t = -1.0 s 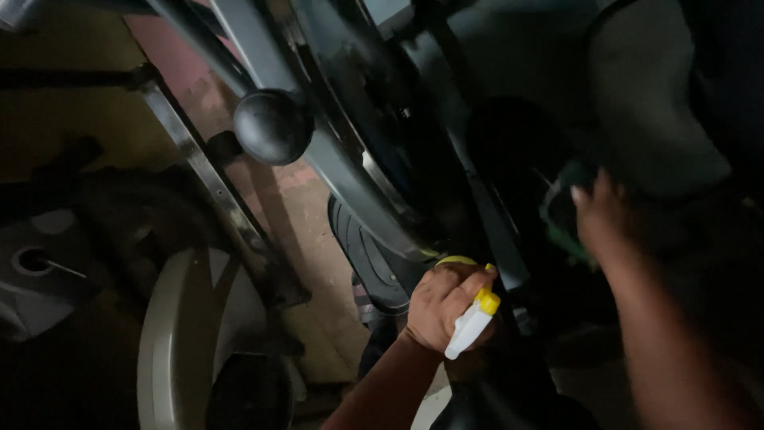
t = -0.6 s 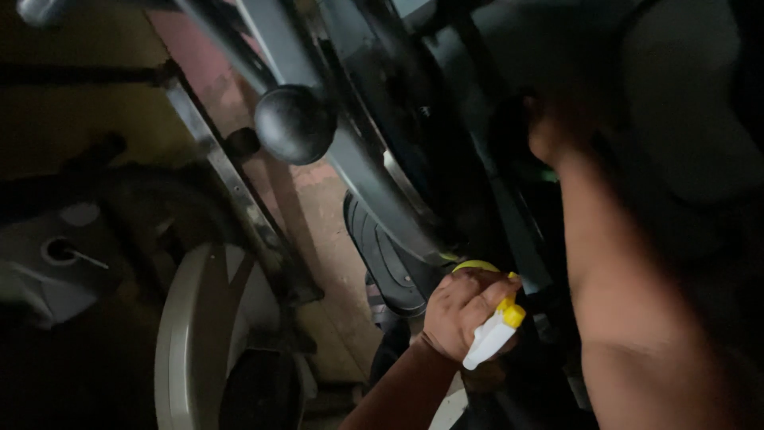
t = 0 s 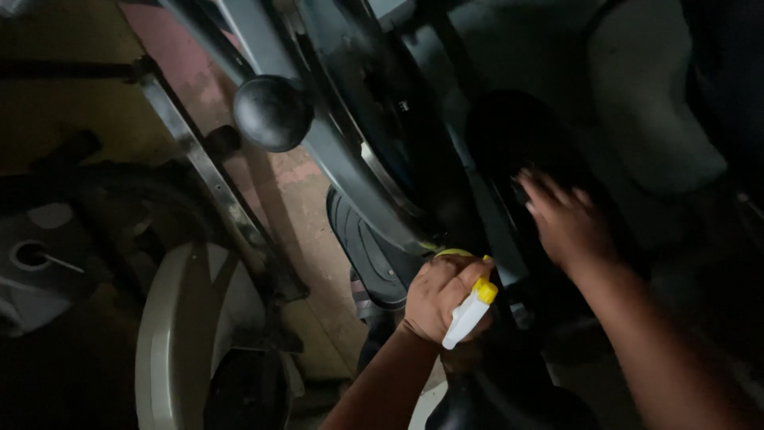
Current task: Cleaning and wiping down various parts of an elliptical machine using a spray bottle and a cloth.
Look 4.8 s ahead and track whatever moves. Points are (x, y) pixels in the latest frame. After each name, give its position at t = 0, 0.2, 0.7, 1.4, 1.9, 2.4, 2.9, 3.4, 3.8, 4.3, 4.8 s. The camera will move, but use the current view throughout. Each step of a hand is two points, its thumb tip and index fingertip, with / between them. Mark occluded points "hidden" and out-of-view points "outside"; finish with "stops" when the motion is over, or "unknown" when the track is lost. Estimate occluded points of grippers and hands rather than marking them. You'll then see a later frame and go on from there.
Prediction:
spray bottle with white and yellow nozzle: (462, 293) (462, 291) (461, 288) (458, 285) (461, 287) (432, 305) stops
dark green cleaning cloth: (540, 191) (568, 206) (518, 124) (570, 236) (507, 131) (482, 198) (431, 108) (487, 270) (463, 205) (467, 182) (491, 281)
left hand: (488, 300)/(489, 261) (488, 300)/(488, 261) (488, 304)/(489, 259) (485, 295)/(486, 254) (483, 291)/(488, 252) (453, 309)/(449, 278) (454, 312)/(451, 276) (459, 308)/(456, 273) (460, 310)/(455, 274) (462, 311)/(455, 276) (459, 304)/(455, 270)
right hand: (529, 206)/(523, 176) (573, 258)/(575, 214) (501, 157)/(506, 123) (562, 280)/(549, 248) (504, 153)/(504, 136) (475, 238)/(462, 212) (445, 171)/(441, 155) (500, 274)/(490, 254) (466, 218)/(465, 191) (473, 190)/(487, 175) (510, 284)/(504, 285)

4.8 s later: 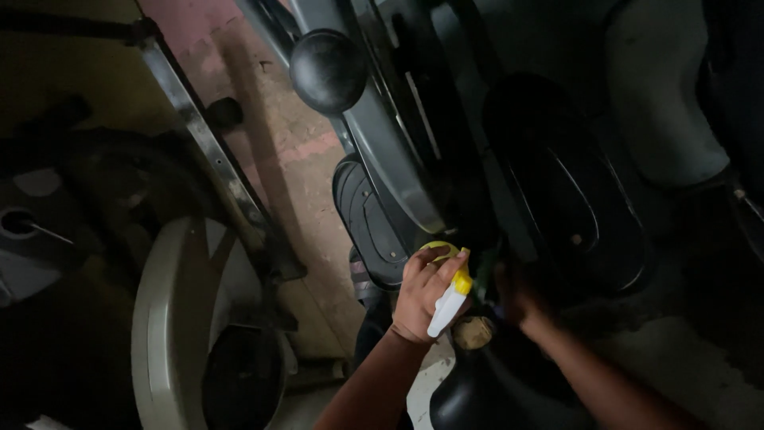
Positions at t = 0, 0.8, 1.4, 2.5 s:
dark green cleaning cloth: (486, 272) (473, 211) (455, 128) (475, 195)
right hand: (504, 276)/(498, 278) (471, 250)/(480, 212) (458, 172)/(455, 161) (483, 203)/(493, 172)

